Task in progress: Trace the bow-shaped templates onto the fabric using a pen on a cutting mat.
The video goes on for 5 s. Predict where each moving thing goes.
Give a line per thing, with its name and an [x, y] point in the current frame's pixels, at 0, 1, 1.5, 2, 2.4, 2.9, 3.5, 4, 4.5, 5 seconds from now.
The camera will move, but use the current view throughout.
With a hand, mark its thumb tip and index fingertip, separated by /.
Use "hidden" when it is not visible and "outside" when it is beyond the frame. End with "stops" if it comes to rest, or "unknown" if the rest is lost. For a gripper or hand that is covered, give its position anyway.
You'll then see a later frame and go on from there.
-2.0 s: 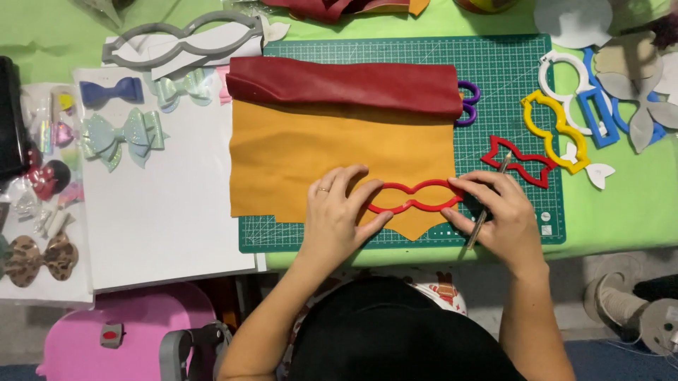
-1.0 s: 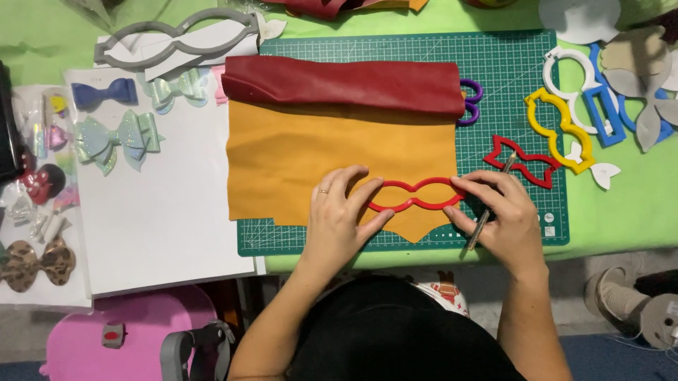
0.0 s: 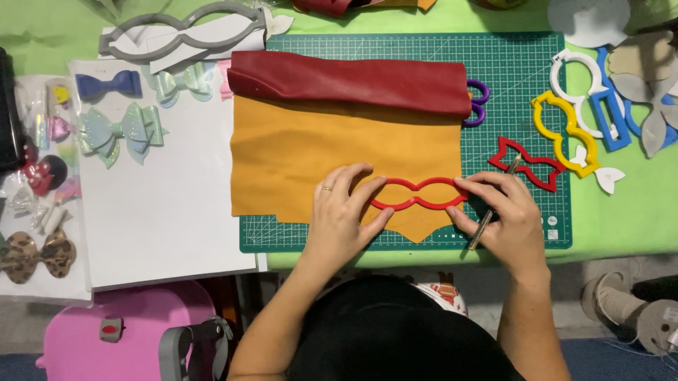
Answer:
brown-gold pencil: [494, 203] [442, 187] [442, 196] [439, 185] [457, 167] [477, 164] [501, 167] [507, 173] [478, 186] [438, 189]
left hand: [391, 210]/[384, 181] [400, 199]/[399, 175] [397, 203]/[402, 176] [398, 201]/[402, 175] [408, 203]/[402, 175] [406, 202]/[400, 173] [406, 203]/[398, 179] [407, 203]/[399, 178] [405, 204]/[401, 174] [398, 203]/[398, 175]
right hand: [450, 208]/[457, 182] [401, 184]/[423, 186] [400, 186]/[420, 187] [399, 184]/[416, 183] [418, 180]/[434, 179] [445, 164]/[460, 167] [470, 177]/[486, 176] [479, 178]/[494, 173] [432, 181]/[451, 181] [398, 185]/[416, 185]

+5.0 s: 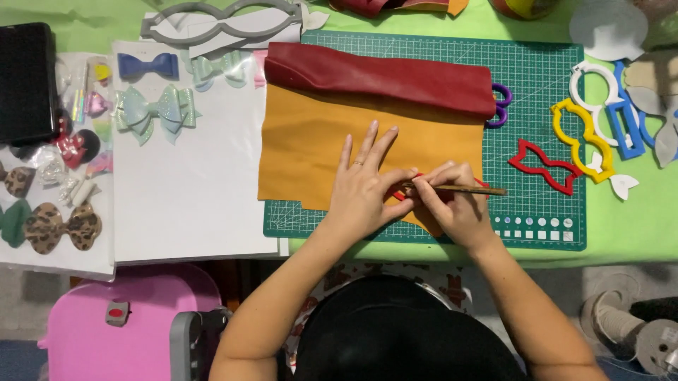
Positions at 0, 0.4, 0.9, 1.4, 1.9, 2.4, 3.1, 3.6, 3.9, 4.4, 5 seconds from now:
brown-gold pencil: [453, 188] [476, 208] [504, 182] [533, 191] [536, 194] [499, 188] [470, 193] [446, 196] [446, 191] [470, 165] [493, 158]
right hand: [415, 183]/[432, 183] [445, 186]/[461, 196] [470, 169]/[480, 177] [499, 180]/[517, 183] [502, 175]/[515, 183] [469, 174]/[481, 180] [433, 180]/[450, 183] [406, 187]/[422, 190] [407, 186]/[424, 187] [434, 177]/[447, 177] [452, 168]/[466, 169]

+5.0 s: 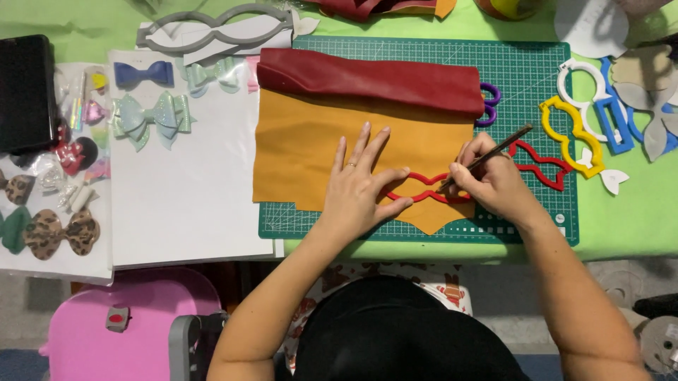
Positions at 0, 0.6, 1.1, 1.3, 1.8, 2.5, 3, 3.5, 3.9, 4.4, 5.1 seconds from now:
red double-loop bow template: [430, 188] [430, 187] [427, 193] [435, 264] [425, 284] [543, 188] [494, 183] [426, 194] [431, 191] [432, 187] [434, 185]
brown-gold pencil: [485, 158] [518, 157] [598, 198] [562, 254] [491, 287] [611, 225] [559, 214] [494, 199] [501, 201] [504, 199] [505, 196]
mustard and burgundy fabric sheet: [367, 134] [367, 134] [367, 134] [367, 134] [367, 134] [364, 148] [370, 169] [370, 151] stops
left hand: [413, 200]/[408, 172] [413, 200]/[406, 177] [413, 212]/[404, 183] [414, 277]/[409, 247] [410, 300]/[400, 268] [392, 225]/[393, 211] [407, 261]/[391, 248] [413, 211]/[406, 177] [407, 208]/[401, 177] [409, 202]/[400, 172] [410, 199]/[401, 169]
right hand: [446, 169]/[459, 169] [485, 171]/[499, 167] [554, 177]/[575, 173] [547, 234]/[535, 226] [442, 307]/[443, 264] [543, 214]/[576, 182] [503, 212]/[524, 175] [449, 214]/[453, 179] [454, 212]/[462, 178] [457, 204]/[464, 173] [457, 201]/[466, 170]

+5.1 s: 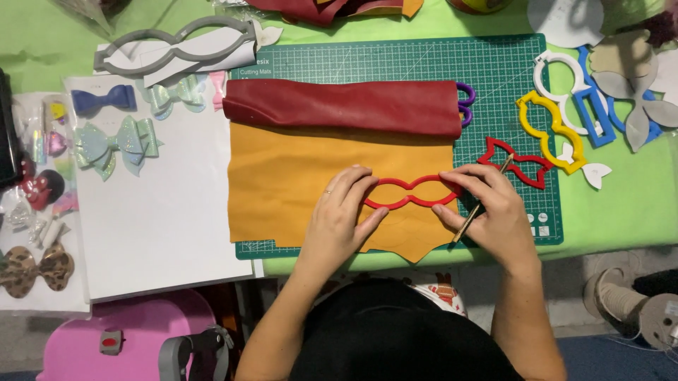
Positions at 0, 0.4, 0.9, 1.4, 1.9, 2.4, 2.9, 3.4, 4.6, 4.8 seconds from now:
brown-gold pencil: [482, 200] [481, 201] [479, 199] [503, 202] [432, 191] [422, 194] [432, 175] [462, 161] [500, 168] [500, 176]
left hand: [387, 209]/[375, 179] [387, 216]/[376, 179] [393, 209]/[389, 179] [396, 209]/[389, 183] [387, 206]/[392, 177] [386, 206]/[393, 178] [391, 206]/[393, 176] [396, 207]/[391, 176] stops
right hand: [435, 207]/[441, 176] [436, 207]/[442, 176] [434, 206]/[440, 174] [492, 198]/[467, 174] [385, 189]/[403, 188] [377, 193]/[394, 191] [395, 191]/[409, 185] [416, 177]/[432, 177] [463, 183]/[477, 178] [463, 185]/[477, 180]

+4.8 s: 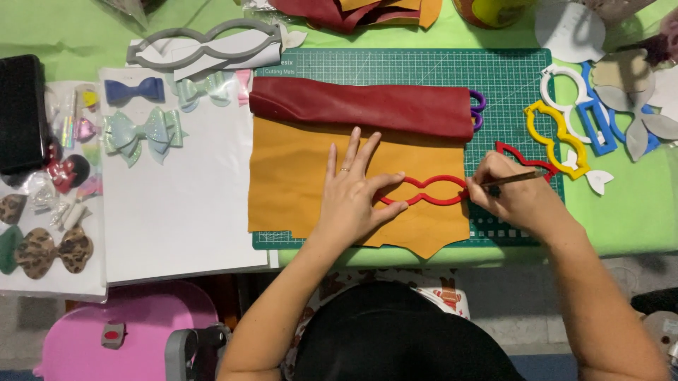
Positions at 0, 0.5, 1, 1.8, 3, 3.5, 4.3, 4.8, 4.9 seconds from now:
brown-gold pencil: [504, 181] [461, 182] [432, 192] [466, 203] [517, 201] [515, 196] [474, 191] [458, 193] [449, 188]
right hand: [469, 189]/[483, 184] [416, 185]/[435, 181] [390, 189]/[406, 188] [429, 186]/[443, 195] [483, 180]/[495, 190] [481, 181]/[491, 189] [436, 180]/[450, 188] [414, 190]/[430, 191] [407, 192]/[423, 191]

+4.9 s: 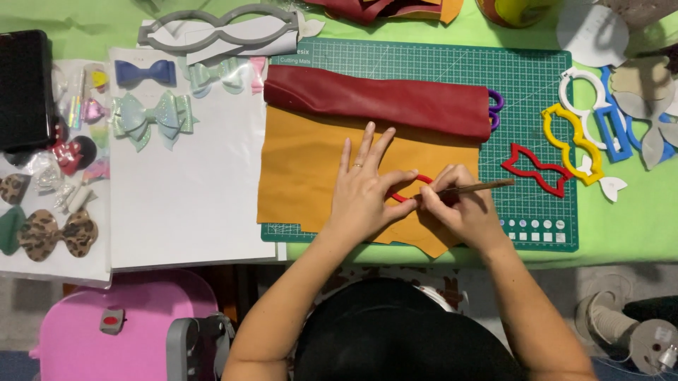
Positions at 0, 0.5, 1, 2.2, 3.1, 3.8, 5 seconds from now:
red double-loop bow template: [435, 189] [432, 209] [431, 221] [428, 171] [429, 167] [431, 166] [436, 164]
brown-gold pencil: [464, 189] [567, 204] [518, 231] [498, 188] [499, 185] [501, 184] [511, 151]
left hand: [415, 203]/[416, 175] [419, 221]/[410, 194] [415, 239]/[408, 208] [410, 186]/[407, 156] [403, 186]/[408, 151] [409, 178]/[410, 152] [414, 179]/[409, 151]
right hand: [421, 191]/[437, 191] [531, 174]/[544, 170] [471, 245]/[478, 200] [451, 188]/[462, 160] [452, 184]/[465, 154] [454, 183]/[467, 154] [462, 146]/[468, 139]

